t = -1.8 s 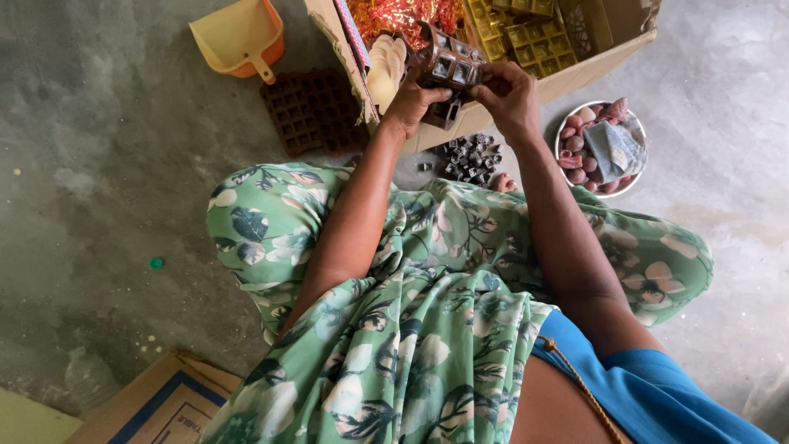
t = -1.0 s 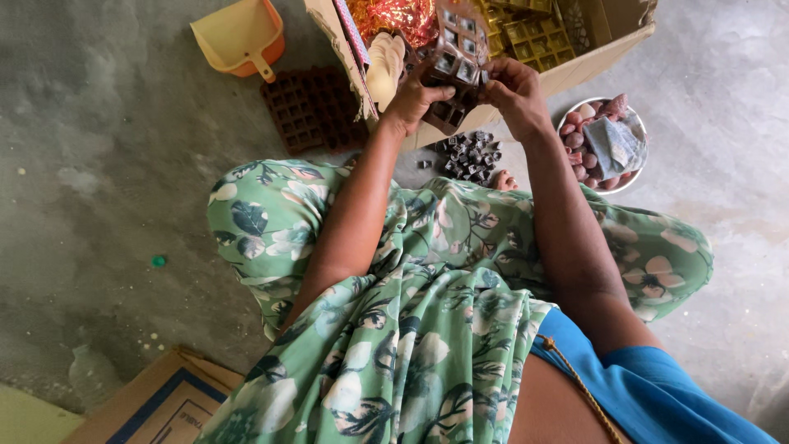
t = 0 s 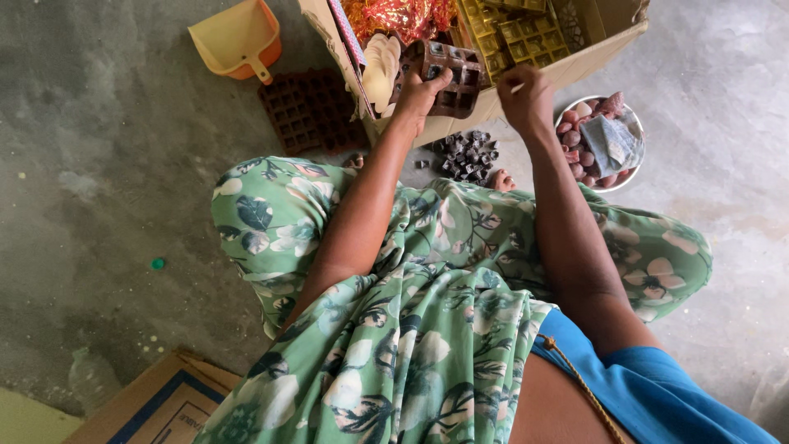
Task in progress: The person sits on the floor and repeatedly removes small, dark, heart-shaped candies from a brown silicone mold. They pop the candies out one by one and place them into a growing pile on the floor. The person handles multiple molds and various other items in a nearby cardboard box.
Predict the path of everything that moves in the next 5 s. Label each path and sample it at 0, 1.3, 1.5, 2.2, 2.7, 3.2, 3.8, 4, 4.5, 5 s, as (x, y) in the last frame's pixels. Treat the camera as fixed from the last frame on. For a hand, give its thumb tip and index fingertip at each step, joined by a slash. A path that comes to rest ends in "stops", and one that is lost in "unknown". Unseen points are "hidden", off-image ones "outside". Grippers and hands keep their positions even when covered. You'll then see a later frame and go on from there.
brown silicone mold with square cavities: (449, 79) (446, 82) (444, 77) (482, 72) (451, 74) (450, 76) (443, 76) (447, 70) (453, 55) (451, 55)
left hand: (452, 72)/(444, 59) (445, 66)/(438, 82) (441, 62)/(433, 78) (471, 86)/(473, 81) (446, 63)/(443, 59) (455, 69)/(450, 60) (439, 58)/(434, 57) (441, 57)/(434, 52) (441, 56)/(437, 47) (441, 53)/(430, 41)
right hand: (500, 86)/(501, 82) (470, 95)/(469, 88) (484, 106)/(483, 105) (504, 68)/(504, 68) (480, 80)/(484, 67) (458, 94)/(469, 69) (485, 104)/(491, 106) (490, 100)/(492, 98) (460, 108)/(448, 81) (466, 104)/(458, 82)

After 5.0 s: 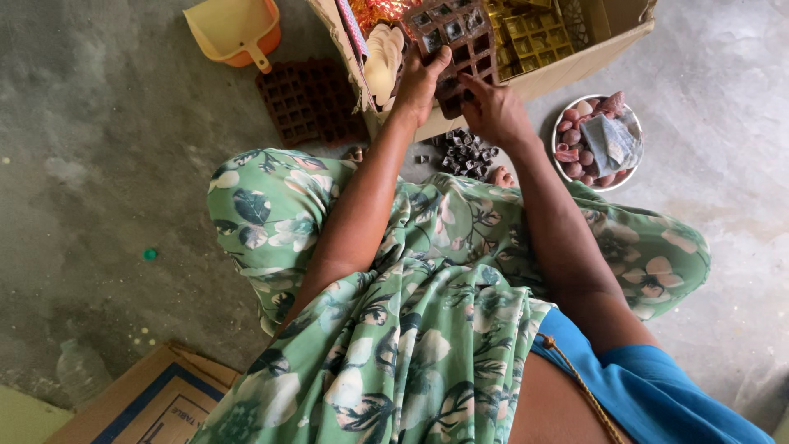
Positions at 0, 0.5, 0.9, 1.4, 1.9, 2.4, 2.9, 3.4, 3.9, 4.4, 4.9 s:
brown silicone mold with square cavities: (459, 52) (456, 53) (459, 58) (457, 58) (461, 55) (460, 67) (463, 75) (462, 92) (461, 98) (452, 87) (475, 62)
left hand: (449, 48)/(438, 36) (453, 59)/(439, 38) (454, 63)/(431, 50) (464, 79)/(451, 57) (460, 69)/(455, 60) (449, 60)/(447, 63) (468, 84)/(462, 72) (466, 98)/(463, 86) (463, 105)/(463, 92) (440, 79)/(442, 67) (452, 81)/(463, 54)
right hand: (473, 101)/(465, 79) (462, 97)/(463, 76) (461, 99)/(466, 75) (452, 103)/(467, 78) (473, 90)/(469, 80) (484, 129)/(494, 117) (462, 93)/(470, 61) (469, 95)/(479, 72) (482, 94)/(484, 79) (484, 124)/(482, 119) (512, 72)/(492, 61)

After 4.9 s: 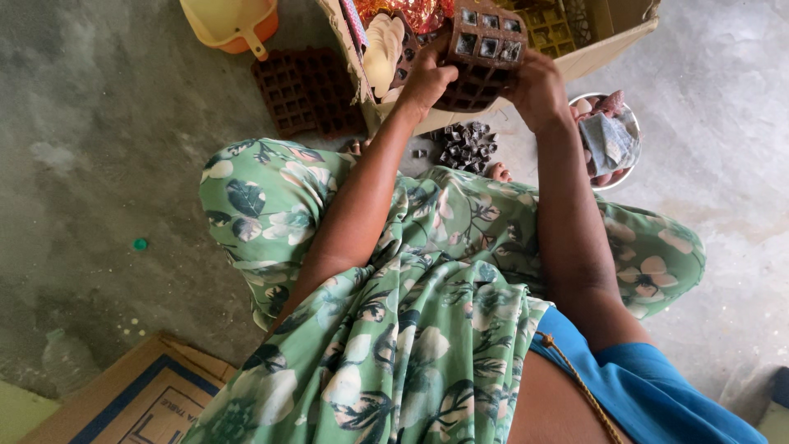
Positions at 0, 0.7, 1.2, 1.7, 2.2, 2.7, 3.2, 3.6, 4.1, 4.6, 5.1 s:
brown silicone mold with square cavities: (481, 57) (468, 63) (457, 69) (459, 76) (454, 58) (453, 64) (456, 67) (457, 68) (461, 77) (461, 68) (462, 77)
small dark candy: hidden hidden hidden (490, 57) (505, 74) hidden hidden hidden hidden hidden hidden
left hand: (456, 75)/(468, 48) (468, 62)/(467, 54) (462, 57)/(459, 43) (464, 62)/(468, 49) (455, 46)/(449, 52) (450, 39)/(439, 61) (465, 54)/(461, 53) (463, 56)/(461, 50) (465, 58)/(460, 66) (452, 58)/(442, 57) (466, 72)/(459, 60)
right hand: (517, 68)/(498, 56) (500, 63)/(506, 56) (485, 70)/(495, 40) (491, 66)/(490, 51) (512, 81)/(506, 75) (501, 113)/(503, 103) (474, 80)/(477, 55) (472, 81)/(480, 53) (484, 80)/(489, 71) (501, 105)/(508, 103) (475, 82)/(474, 63)

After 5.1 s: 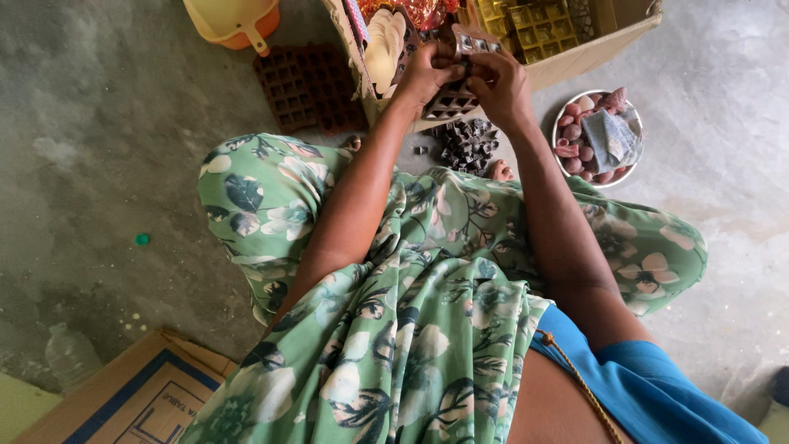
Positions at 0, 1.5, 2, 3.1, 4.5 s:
brown silicone mold with square cavities: (461, 74) (464, 79) (452, 88) stops
left hand: (465, 70)/(458, 57) (458, 51)/(454, 53) (465, 71)/(468, 62) (450, 55)/(450, 63) (447, 58)/(448, 50)
right hand: (474, 79)/(473, 60) (496, 90)/(495, 90) (471, 81)/(483, 67) (486, 118)/(488, 107) (491, 85)/(486, 73)

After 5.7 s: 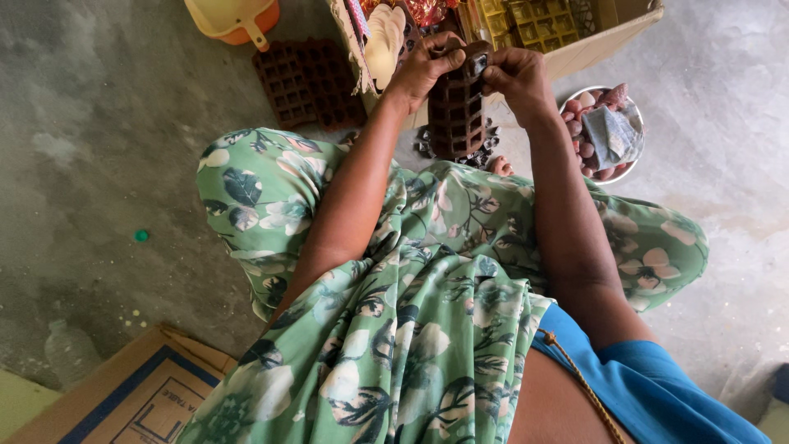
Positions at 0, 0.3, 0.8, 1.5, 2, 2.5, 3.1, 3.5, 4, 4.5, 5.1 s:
brown silicone mold with square cavities: (457, 101) (445, 106) (442, 103) (443, 74) (324, 44) (306, 111) stops
brown silicone mold with heart cavities: hidden hidden hidden hidden (411, 51) (411, 51) (411, 51) (412, 58) (409, 50) outside (492, 74)
red and gold foil wrappers: (412, 9) (412, 9) (412, 9) (412, 9) (412, 9) (412, 9) (412, 9) (412, 9) outside outside outside
left hand: (465, 56)/(458, 61) (459, 58)/(458, 61) (468, 63)/(465, 60) (452, 36)/(445, 38) outside outside outside outside outside outside (474, 38)/(487, 37)
right hand: (484, 69)/(484, 67) (475, 79)/(471, 77) (476, 86)/(465, 65) (509, 71)/(494, 68) (493, 110)/(496, 103) (480, 78)/(483, 79) (424, 34)/(428, 37) (417, 32)/(427, 33) (409, 37)/(416, 35) outside (519, 66)/(515, 52)

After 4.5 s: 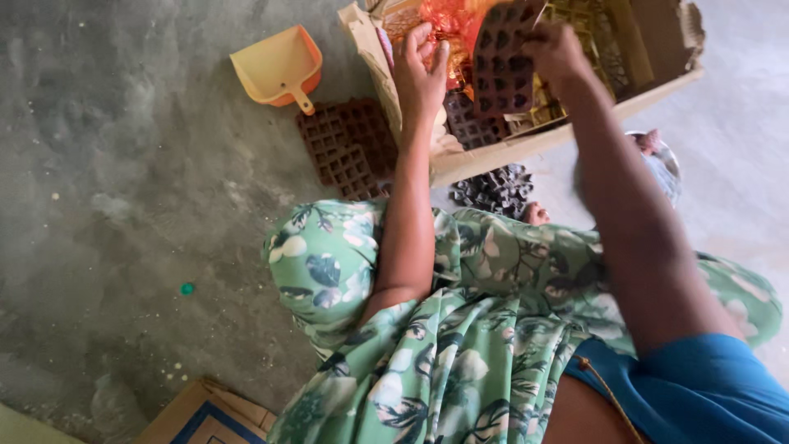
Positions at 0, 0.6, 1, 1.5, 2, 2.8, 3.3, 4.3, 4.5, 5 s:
brown silicone mold with heart cavities: (505, 59) (538, 128) (517, 128) (514, 134) (511, 139) (508, 133) (507, 141) stops
red and gold foil wrappers: (454, 27) (466, 59) stops
small dark heart-shaped candy: hidden hidden hidden hidden (525, 111) (548, 149) hidden hidden hidden hidden
left hand: (448, 43)/(429, 27) (521, 99)/(531, 95) (510, 108)/(506, 100) (507, 104)/(504, 101) (516, 112)/(513, 108) (494, 100)/(497, 100) (500, 107)/(503, 103) (498, 111)/(501, 105) stops
right hand: (524, 50)/(516, 40) (564, 117)/(559, 106) (561, 107)/(557, 93) (537, 118)/(536, 106) (521, 129)/(524, 108) (541, 162)/(538, 150) (517, 130)/(513, 119) (517, 137)/(511, 111) (515, 136)/(513, 116) (507, 135)/(510, 117)

